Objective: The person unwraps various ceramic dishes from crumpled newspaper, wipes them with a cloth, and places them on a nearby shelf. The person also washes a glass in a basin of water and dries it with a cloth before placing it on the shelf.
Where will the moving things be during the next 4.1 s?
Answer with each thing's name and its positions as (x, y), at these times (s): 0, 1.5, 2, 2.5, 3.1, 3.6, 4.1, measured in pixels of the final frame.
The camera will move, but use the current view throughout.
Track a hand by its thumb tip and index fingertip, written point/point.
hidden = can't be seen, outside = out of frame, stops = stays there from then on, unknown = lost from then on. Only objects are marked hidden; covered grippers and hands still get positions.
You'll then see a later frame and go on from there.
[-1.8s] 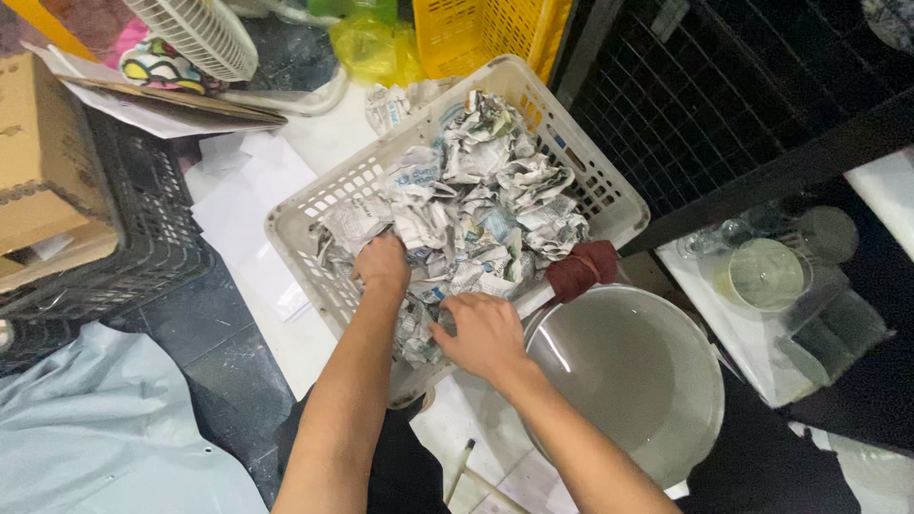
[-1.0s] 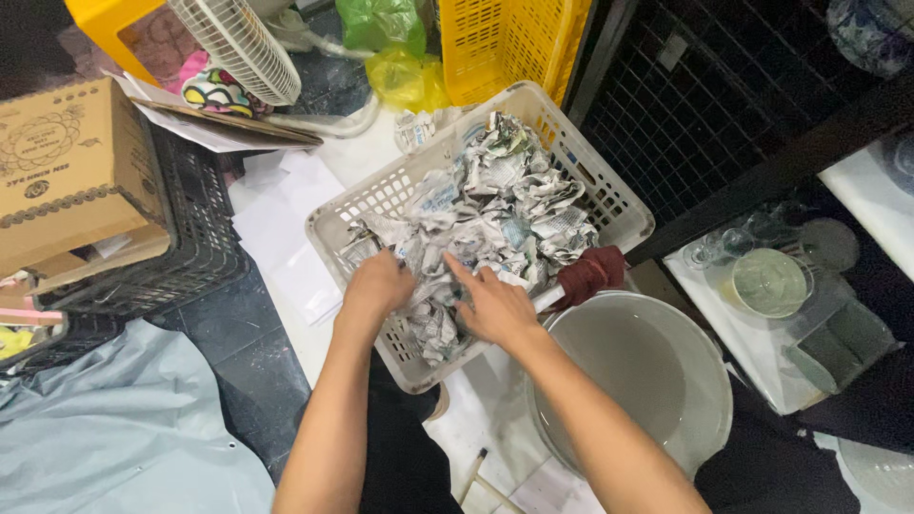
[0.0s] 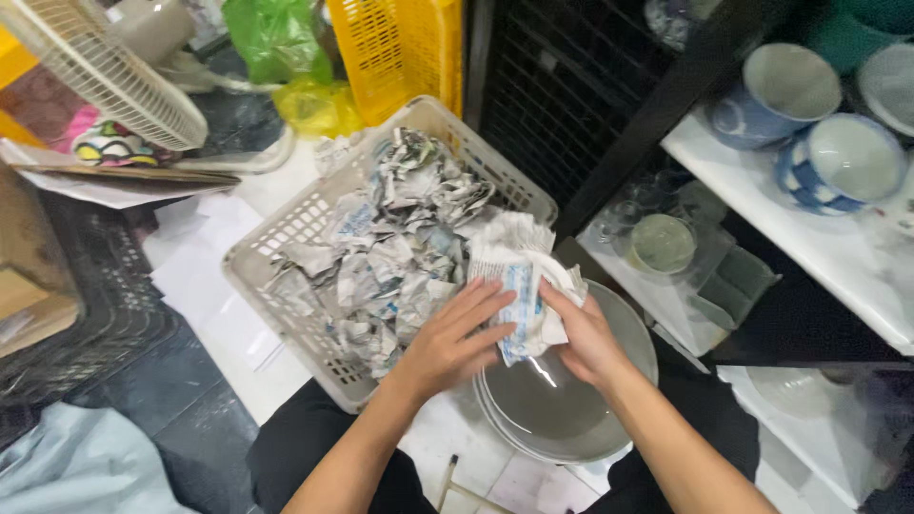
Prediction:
small white ceramic plate: (543, 288) (533, 289) (561, 297) (558, 350) (559, 380) (573, 313) (538, 335)
crumpled newspaper sheet: (517, 283) (486, 295) (475, 274) (478, 267) (489, 308) (499, 270) (479, 255)
left hand: (498, 345)/(513, 318) (482, 286)/(488, 274) (458, 269)/(465, 265) (470, 292)/(472, 262) (467, 308)/(484, 289) (470, 285)/(489, 275) (464, 280)/(453, 257)
right hand: (545, 282)/(528, 270) (557, 272)/(545, 275) (563, 274)/(546, 274) (560, 308)/(525, 308) (545, 343)/(538, 360) (568, 265)/(542, 285) (544, 296)/(519, 297)

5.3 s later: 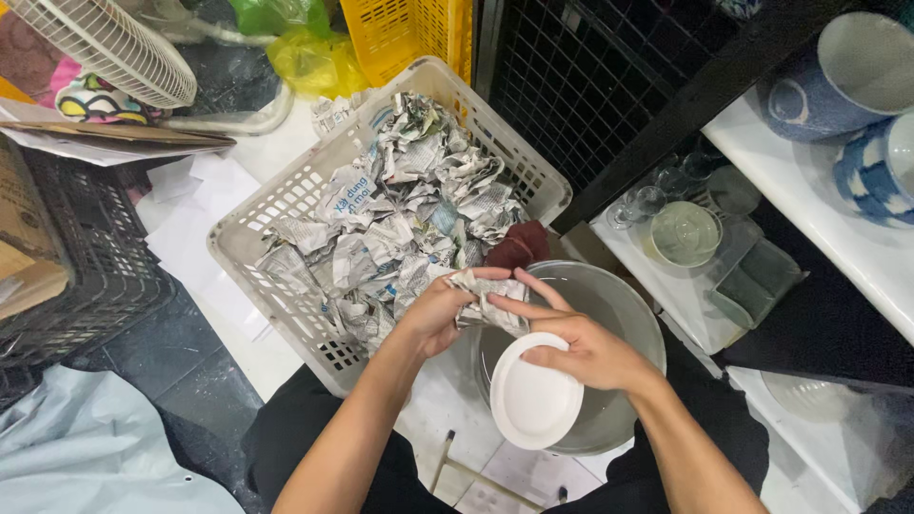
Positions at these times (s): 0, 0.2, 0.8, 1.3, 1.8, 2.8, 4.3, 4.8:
small white ceramic plate: (537, 390) (542, 386) (545, 378) (528, 331) (535, 330) (841, 441) hidden hidden
crumpled newspaper sheet: (488, 300) (496, 296) (497, 301) (376, 330) (369, 307) hidden hidden hidden
left hand: (483, 300)/(506, 271) (475, 294)/(501, 261) (488, 295)/(500, 280) (377, 351)/(364, 326) (386, 311)/(379, 304) (796, 428)/(809, 434) (437, 286)/(448, 275) (320, 196)/(304, 184)
right hand: (525, 361)/(513, 358) (529, 357)/(519, 354) (539, 337)/(507, 326) (542, 300)/(521, 299) (554, 300)/(541, 307) outside/(847, 444) (900, 403)/outside (407, 255)/(407, 239)

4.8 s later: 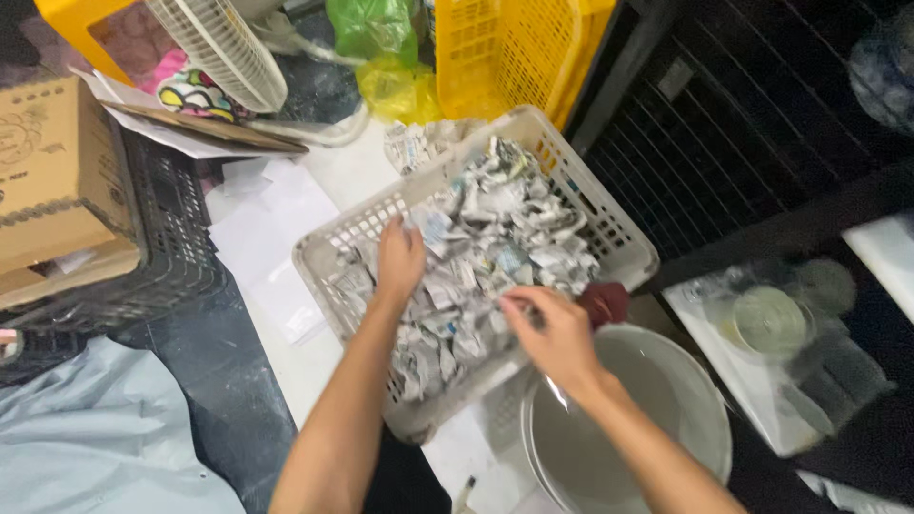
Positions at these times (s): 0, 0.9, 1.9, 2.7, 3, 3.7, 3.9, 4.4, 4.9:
small brown ceramic cup: hidden hidden hidden (598, 346) (599, 357) (602, 387) (587, 341) (593, 333) (566, 307)
crumpled newspaper sheet: hidden (450, 263) (456, 273) (620, 362) (611, 350) (643, 378) (635, 296) (611, 280) (597, 303)
left hand: (415, 226)/(401, 211) (444, 277)/(426, 245) (443, 267)/(458, 253) (619, 384)/(615, 328) (598, 367)/(597, 329) (575, 416)/(623, 310) (595, 382)/(587, 268) (605, 367)/(608, 314) (550, 290)/(559, 278)
right hand: (509, 309)/(510, 293) (463, 290)/(461, 269) (468, 308)/(474, 223) (593, 394)/(626, 344) (624, 378)/(639, 344) (662, 334)/(656, 315) (723, 309)/(712, 316) (636, 365)/(634, 332) (609, 397)/(607, 383)

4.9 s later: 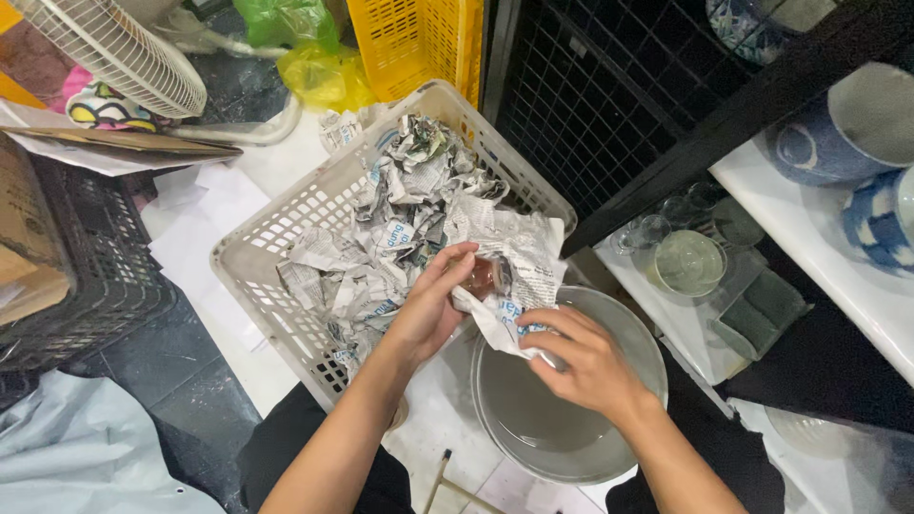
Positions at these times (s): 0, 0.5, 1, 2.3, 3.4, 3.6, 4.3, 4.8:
small brown ceramic cup: (483, 276) (493, 285) (512, 306) (567, 291) (559, 317) (573, 321) (580, 318) (561, 336)
crumpled newspaper sheet: (510, 267) (514, 256) (526, 255) (489, 241) (502, 248) (499, 251) (510, 264) (500, 265)
left hand: (464, 261)/(474, 248) (506, 310)/(500, 257) (522, 341)/(518, 255) (468, 283)/(468, 248) (474, 288)/(490, 257) (470, 305)/(491, 268) (460, 282)/(439, 272) (488, 335)/(465, 218)
right hand: (530, 355)/(526, 342) (535, 322)/(546, 283) (527, 339)/(525, 288) (551, 317)/(561, 264) (550, 357)/(554, 289) (569, 357)/(556, 296) (571, 355)/(566, 294) (555, 374)/(547, 315)

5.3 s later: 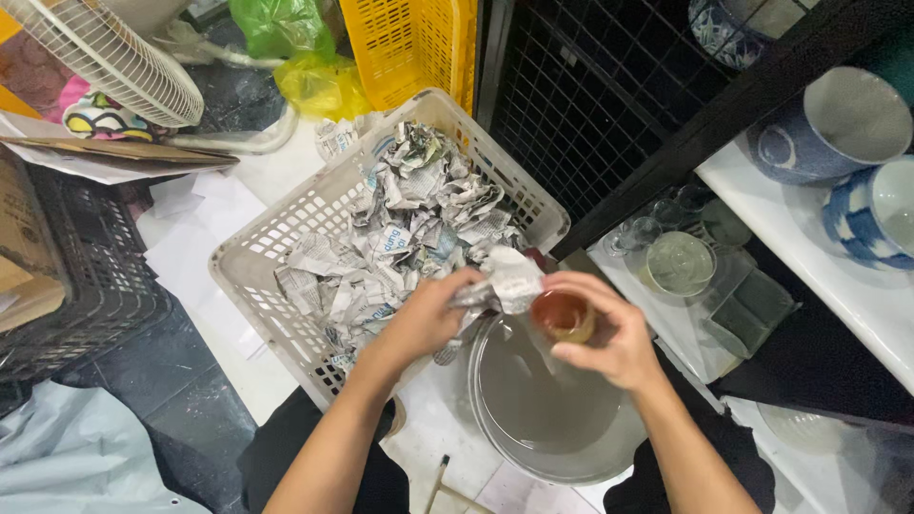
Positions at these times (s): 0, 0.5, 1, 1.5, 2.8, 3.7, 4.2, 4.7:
small brown ceramic cup: (563, 316) (551, 330) (576, 334) (626, 320) (594, 421) (576, 429) (561, 428) (575, 433)
crumpled newspaper sheet: (500, 283) (512, 278) (522, 317) (512, 302) (538, 423) (530, 379) (538, 383) (523, 386)
left hand: (468, 308)/(486, 288) (496, 298)/(496, 269) (474, 307)/(494, 301) (462, 288)/(482, 298) (521, 394)/(540, 367) (524, 373)/(498, 344) (529, 387)/(537, 388) (525, 421)/(535, 350)
right hand: (552, 352)/(547, 294) (562, 357)/(531, 305) (582, 357)/(539, 310) (653, 347)/(589, 304) (615, 442)/(571, 386) (592, 461)/(557, 406) (565, 460)/(544, 416) (581, 475)/(553, 414)

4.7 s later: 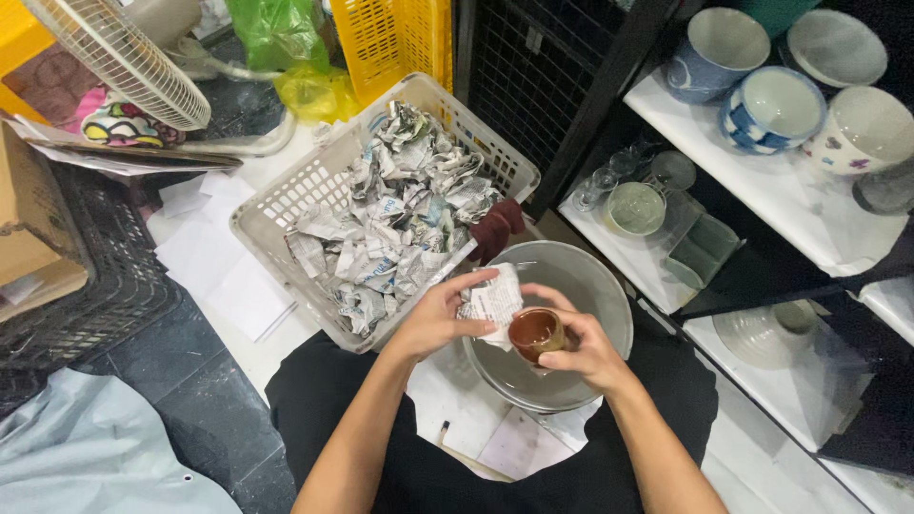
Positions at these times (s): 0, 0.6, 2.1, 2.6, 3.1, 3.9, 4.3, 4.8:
small brown ceramic cup: (536, 336) (516, 355) (523, 298) (553, 289) (646, 275) (794, 210) (838, 216) (838, 216)
crumpled newspaper sheet: (491, 303) (490, 320) (329, 261) hidden hidden hidden hidden hidden
left hand: (494, 330)/(501, 276) (493, 333)/(496, 316) (342, 287)/(339, 277) (585, 327)/(566, 268) (718, 317)/(701, 258) (852, 257)/(822, 194) (835, 243)/(831, 203) (403, 197)/(376, 176)
right hand: (540, 365)/(517, 325) (523, 392)/(502, 339) (517, 330)/(527, 271) (546, 318)/(585, 264) (652, 314)/(714, 288) (678, 293)/(739, 255) (682, 284)/(781, 248) (547, 295)/(548, 257)

